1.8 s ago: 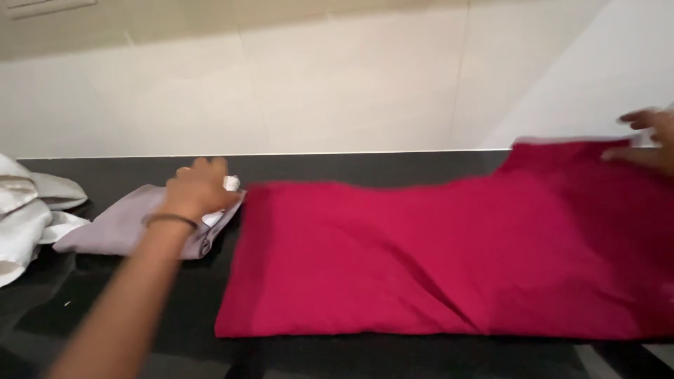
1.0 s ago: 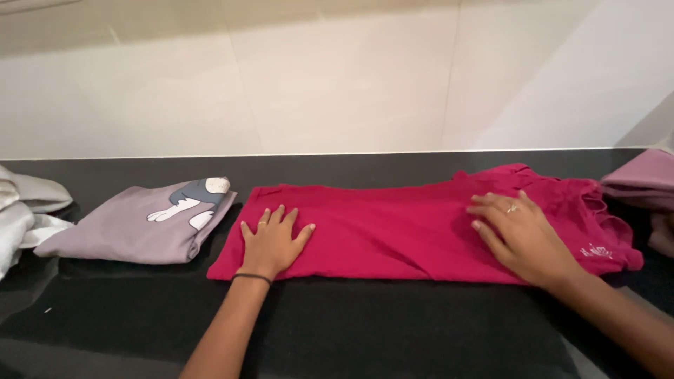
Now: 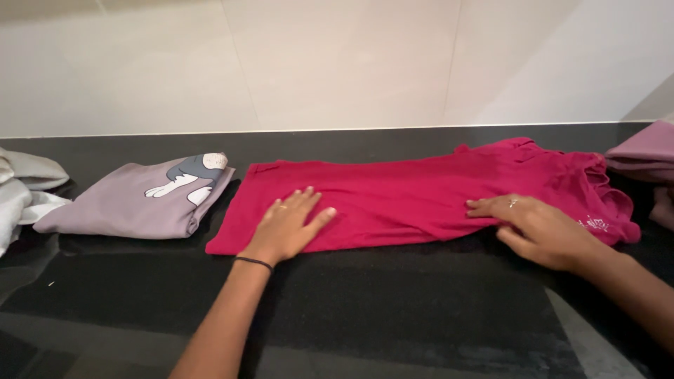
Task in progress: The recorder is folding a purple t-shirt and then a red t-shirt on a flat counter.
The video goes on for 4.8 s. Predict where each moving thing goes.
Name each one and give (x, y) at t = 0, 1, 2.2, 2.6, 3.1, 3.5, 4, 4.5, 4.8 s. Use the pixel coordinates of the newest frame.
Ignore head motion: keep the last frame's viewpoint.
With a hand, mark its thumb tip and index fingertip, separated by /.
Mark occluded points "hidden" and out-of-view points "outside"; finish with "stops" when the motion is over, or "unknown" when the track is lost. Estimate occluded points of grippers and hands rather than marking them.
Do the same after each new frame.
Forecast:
red t-shirt: (423, 200) (412, 197) (422, 234) stops
left hand: (335, 213)/(319, 192) (320, 209)/(298, 190) (377, 235)/(363, 204) (376, 235)/(363, 205) (373, 235)/(361, 205) (375, 233)/(362, 205) (373, 235)/(362, 206) (372, 235)/(361, 205) (382, 243)/(383, 215)
right hand: (500, 234)/(470, 211) (567, 216)/(541, 186) (595, 200)/(592, 185) (611, 184)/(619, 186) (596, 186)/(599, 182) (607, 185)/(603, 178) (591, 195)/(593, 173) (613, 192)/(596, 180) (589, 174)/(572, 162)

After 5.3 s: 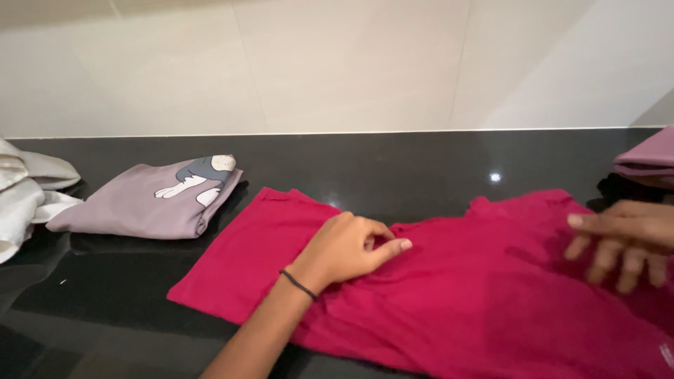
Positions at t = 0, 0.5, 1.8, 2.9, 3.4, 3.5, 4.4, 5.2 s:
red t-shirt: (437, 293) (439, 291) (438, 276) (439, 255) (440, 238) stops
left hand: (406, 247)/(392, 242) (403, 249)/(392, 214) (394, 236)/(360, 213) (427, 258)/(385, 227) (380, 231)/(370, 200) (362, 224)/(354, 196) (383, 241)/(378, 214) (372, 237)/(364, 215)
right hand: (562, 215)/(578, 243) (556, 221)/(599, 211) (502, 227)/(516, 220) (487, 248)/(499, 215) (500, 231)/(503, 196) (507, 229)/(503, 196) stops

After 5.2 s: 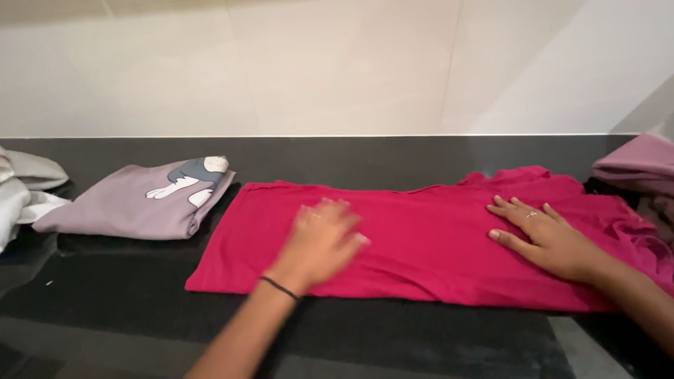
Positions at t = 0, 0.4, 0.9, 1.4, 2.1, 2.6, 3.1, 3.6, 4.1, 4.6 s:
red t-shirt: (432, 245) (430, 248) (430, 249) (431, 247) (433, 247) (447, 247) (429, 246) (425, 243) (430, 241) (422, 235)
left hand: (364, 241)/(357, 218) (385, 282)/(362, 226) (279, 271)/(256, 225) (236, 244)/(198, 242) (280, 189)/(286, 175) (362, 191)/(373, 181) (233, 252)/(225, 224) (337, 299)/(334, 288) (335, 308)/(321, 301) (317, 254)/(291, 236)
right hand: (496, 238)/(492, 205) (498, 238)/(493, 205) (495, 239)/(491, 206) (493, 237)/(488, 203) (490, 238)/(487, 205) (490, 238)/(488, 205) (504, 229)/(504, 209) (578, 235)/(585, 229) (585, 225)/(588, 221) (560, 233)/(584, 234)

